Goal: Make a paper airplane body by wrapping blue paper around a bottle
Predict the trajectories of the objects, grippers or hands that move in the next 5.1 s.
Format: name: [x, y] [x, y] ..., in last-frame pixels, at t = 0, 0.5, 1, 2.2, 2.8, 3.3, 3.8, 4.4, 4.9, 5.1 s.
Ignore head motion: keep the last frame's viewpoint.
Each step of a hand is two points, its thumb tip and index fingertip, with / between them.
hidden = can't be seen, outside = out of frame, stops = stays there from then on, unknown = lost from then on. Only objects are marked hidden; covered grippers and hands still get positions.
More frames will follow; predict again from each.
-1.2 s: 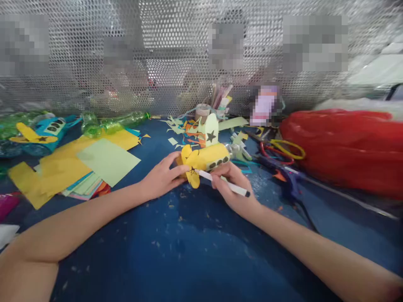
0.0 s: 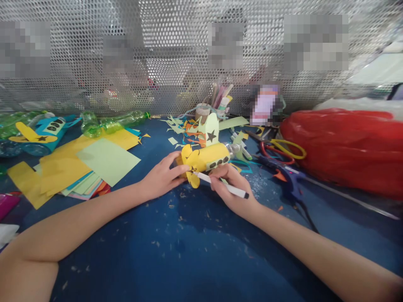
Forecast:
left hand: [184, 176]/[189, 169] [184, 177]/[189, 170] [184, 177]/[190, 170] [184, 177]/[189, 170] [183, 177]/[189, 170] [184, 177]/[189, 169] [183, 173]/[185, 164] stops
right hand: [212, 177]/[216, 184] [212, 177]/[215, 183] [210, 178]/[213, 184] [212, 176]/[216, 182] [213, 175]/[216, 181] [214, 174]/[217, 180] [210, 180]/[207, 176] [208, 183]/[202, 180] [212, 182]/[212, 180] [212, 178]/[212, 177]

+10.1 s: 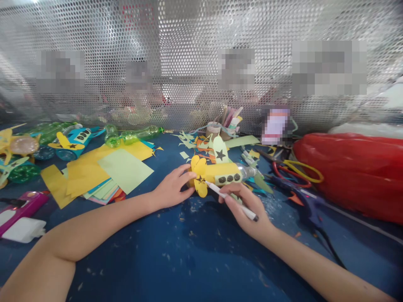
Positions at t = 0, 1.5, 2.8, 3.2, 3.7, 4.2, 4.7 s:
yellow paper-wrapped bottle airplane: [219, 173] [216, 171] [197, 165] stops
white marker with black end: [231, 200] [229, 200] [210, 170] [213, 171] [214, 170] [212, 166] [212, 167]
left hand: [193, 188]/[196, 178] [192, 183]/[196, 173] [191, 182]/[194, 167] [184, 175]/[183, 160] [187, 174]/[181, 158] [188, 176]/[179, 153] [188, 175]/[180, 155]
right hand: [225, 196]/[221, 195] [221, 197]/[218, 193] [200, 164]/[201, 160] [202, 161]/[204, 168] [202, 159]/[205, 166] stops

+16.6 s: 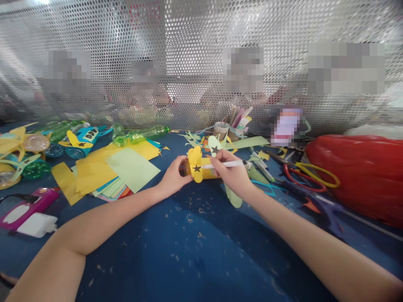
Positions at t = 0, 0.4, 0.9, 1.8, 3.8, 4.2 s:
yellow paper-wrapped bottle airplane: [208, 169] [215, 167] [212, 164] [197, 152] [204, 153] [144, 109]
white marker with black end: [223, 165] [290, 133] [266, 140] [276, 140] [272, 144] [268, 144]
left hand: [196, 176]/[191, 161] [194, 173]/[189, 157] [194, 174]/[188, 154] [171, 149]/[178, 149] [184, 156]/[183, 155] [125, 118]/[125, 124]
right hand: [210, 158]/[219, 166] [274, 116]/[274, 130] [256, 133]/[259, 135] [265, 134]/[267, 136] [260, 128]/[264, 135] [252, 134]/[261, 137]

